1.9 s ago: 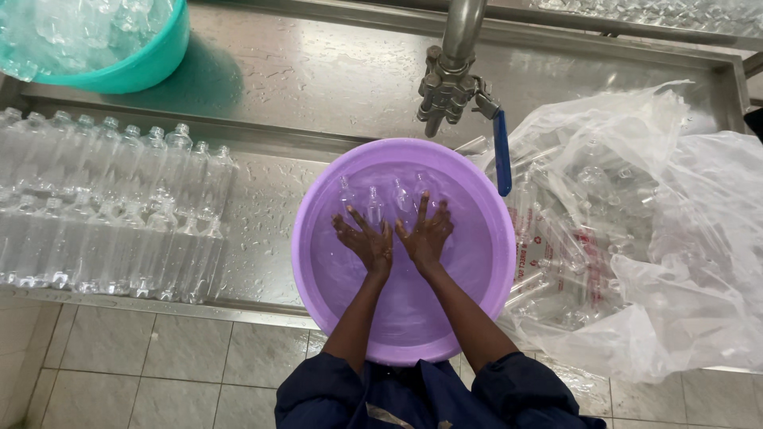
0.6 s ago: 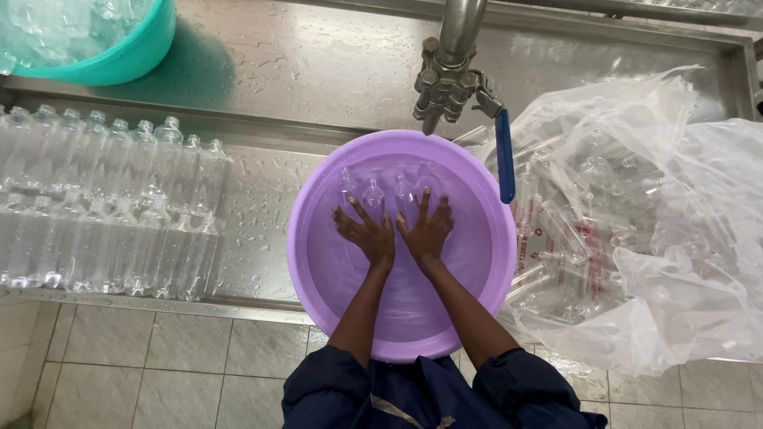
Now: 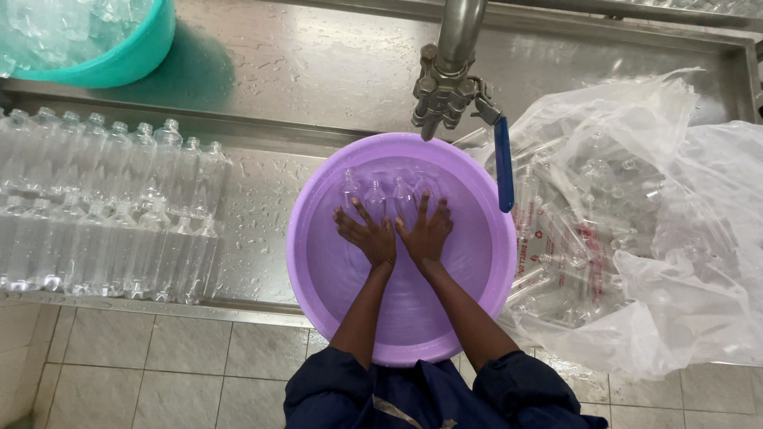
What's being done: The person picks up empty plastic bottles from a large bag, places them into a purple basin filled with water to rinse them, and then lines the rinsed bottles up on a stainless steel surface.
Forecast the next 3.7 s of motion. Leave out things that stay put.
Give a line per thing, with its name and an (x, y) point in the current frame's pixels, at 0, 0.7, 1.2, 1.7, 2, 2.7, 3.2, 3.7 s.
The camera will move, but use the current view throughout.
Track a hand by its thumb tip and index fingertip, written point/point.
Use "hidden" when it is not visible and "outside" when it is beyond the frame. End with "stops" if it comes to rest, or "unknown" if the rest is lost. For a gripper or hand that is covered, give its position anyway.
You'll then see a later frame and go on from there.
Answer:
bunch of clear plastic bottles: (389, 206) (390, 203) (389, 205) (388, 202) (389, 202) (401, 238) (402, 281) (401, 294)
left hand: (386, 219)/(352, 199) (387, 216)/(355, 199) (386, 212)/(354, 198) (385, 215)/(353, 196) (386, 210)/(353, 197) (364, 245)/(384, 222) (393, 255)/(400, 245) (380, 278)/(386, 265)
right hand: (395, 218)/(427, 191) (396, 219)/(428, 191) (394, 217)/(427, 190) (393, 221)/(426, 190) (394, 221)/(427, 191) (411, 238)/(413, 219) (412, 261)/(413, 242) (412, 279)/(401, 273)

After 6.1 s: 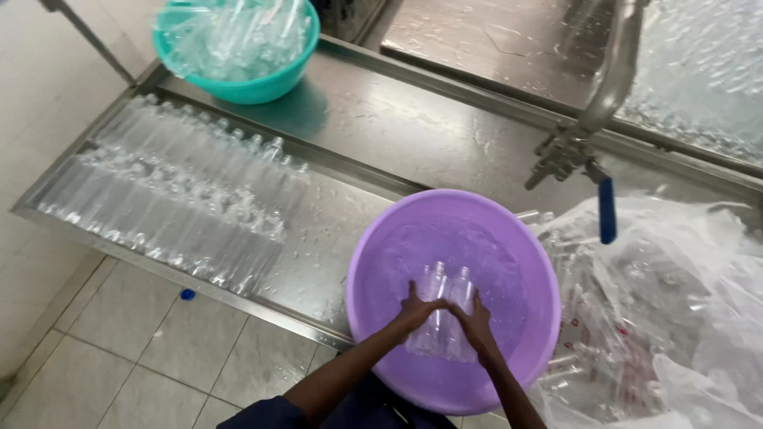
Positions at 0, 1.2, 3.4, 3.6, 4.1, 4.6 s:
bunch of clear plastic bottles: (445, 313) (444, 274) (453, 307) (454, 319) (458, 335) (447, 330)
left hand: (453, 300)/(411, 278) (445, 278)/(419, 246) (439, 321)/(453, 331) (432, 279)/(460, 294) (456, 318)/(418, 298) (401, 356)/(421, 304)
right hand: (450, 300)/(478, 285) (446, 282)/(472, 263) (484, 363)/(473, 345) (487, 326)/(471, 309) (486, 343)/(471, 318) (488, 281)/(461, 271)

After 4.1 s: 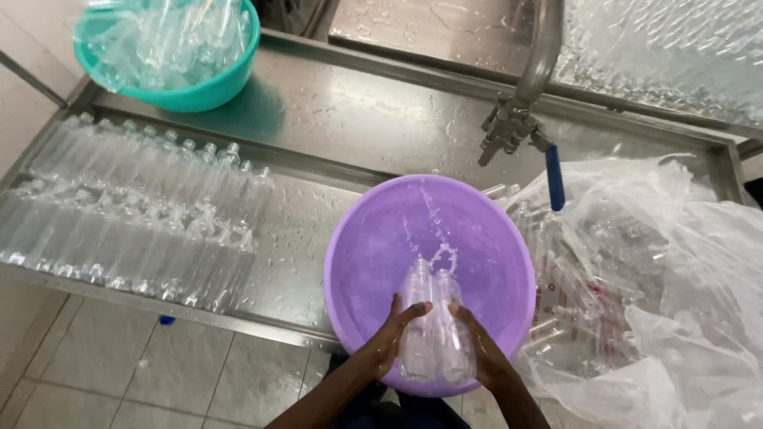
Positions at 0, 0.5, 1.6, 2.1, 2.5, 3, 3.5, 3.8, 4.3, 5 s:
bunch of clear plastic bottles: (434, 324) (419, 320) (369, 319) (366, 281) (294, 268) (67, 246) (69, 242) (71, 240) stops
bunch of clear plastic bottles: hidden (474, 327) (472, 330) (488, 303) (363, 280) (177, 246) (141, 242) (141, 247) stops
left hand: (428, 309)/(393, 294) (373, 354)/(389, 300) (330, 304)/(376, 293) (337, 253)/(372, 258) (258, 232)/(297, 234) (29, 220)/(5, 215) (60, 239)/(13, 198) (70, 236)/(17, 199) (59, 234)/(17, 201) (83, 257)/(59, 227)
right hand: (461, 328)/(446, 306) (459, 268)/(433, 261) (494, 334)/(445, 316) (480, 282)/(447, 277) unknown

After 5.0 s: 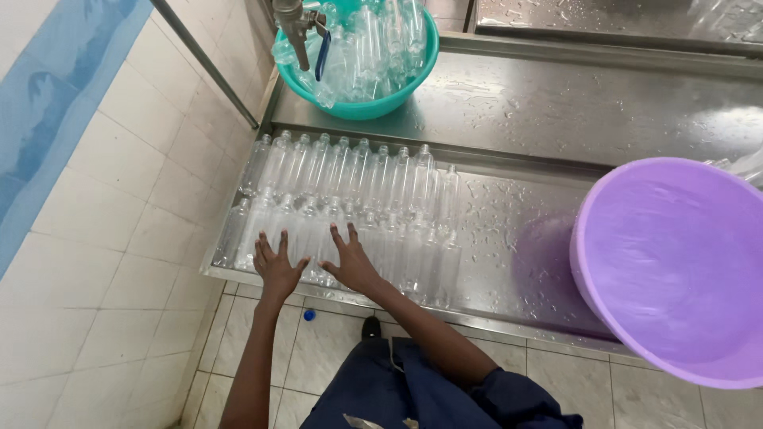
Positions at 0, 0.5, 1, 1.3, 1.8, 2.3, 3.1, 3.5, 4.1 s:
bunch of clear plastic bottles: hidden hidden hidden hidden hidden outside outside outside (719, 273)
left hand: (311, 259)/(286, 233) (460, 295)/(442, 259) (619, 256)/(649, 237) (757, 296)/(755, 284) outside outside outside outside (701, 274)/(639, 234)
right hand: (320, 265)/(336, 226) (587, 347)/(584, 326) outside outside outside outside outside outside (724, 283)/(704, 245)

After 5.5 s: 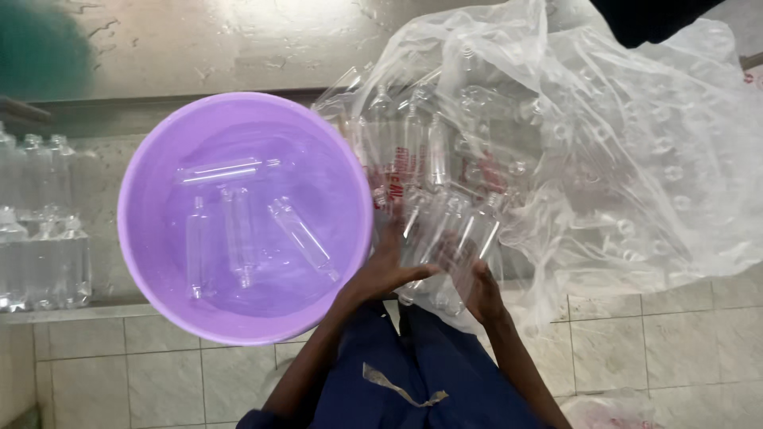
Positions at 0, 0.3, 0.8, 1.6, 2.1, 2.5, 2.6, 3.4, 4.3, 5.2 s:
bunch of clear plastic bottles: (444, 244) (298, 223) (288, 205) (288, 205) hidden hidden hidden hidden hidden hidden
bunch of clear plastic bottles: (405, 143) (405, 143) (405, 143) (399, 131) (385, 182) (260, 209) (260, 220) stops
clear plastic bottle: hidden hidden hidden hidden hidden (331, 88) (339, 90) (274, 106) (206, 126) (206, 126)
left hand: (442, 276)/(398, 200) (306, 240)/(241, 211) (408, 189)/(379, 160) (405, 131)/(369, 128) (402, 217)/(340, 178) (271, 227)/(206, 224) (259, 245)/(199, 243) (265, 247)/(213, 241) (450, 242)/(454, 243) (418, 165)/(411, 166)
right hand: (479, 262)/(454, 230) (328, 234)/(338, 199) (442, 168)/(451, 160) (424, 134)/(417, 127) (422, 191)/(411, 161) (289, 222)/(300, 165) (339, 126)/(335, 103) (321, 139)/(313, 89) (416, 125)/(404, 90) (416, 178)/(405, 121)

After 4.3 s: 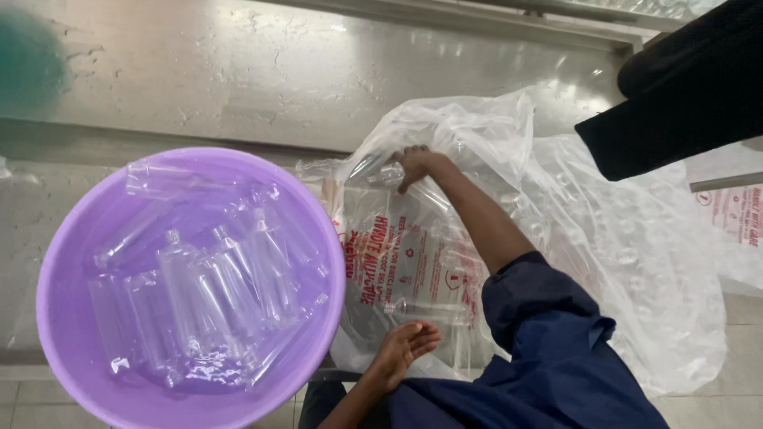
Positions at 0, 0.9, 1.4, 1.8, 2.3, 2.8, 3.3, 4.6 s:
bunch of clear plastic bottles: hidden (395, 250) (343, 262) (220, 288) (255, 300) stops
clear plastic bottle: hidden hidden hidden (356, 177) (381, 172) (376, 189) (193, 216) (193, 216)
left hand: (421, 326)/(426, 325) (396, 242)/(389, 240) (339, 304)/(309, 261) (153, 303)/(104, 288) (123, 336)/(60, 324) (87, 383)/(18, 384) outside (425, 224)/(414, 232)
right hand: (397, 198)/(388, 162) (393, 253)/(386, 193) (373, 268)/(383, 193) (285, 269)/(318, 227) (409, 174)/(388, 151) (393, 212)/(407, 169) (277, 224)/(281, 182) (429, 222)/(435, 190)

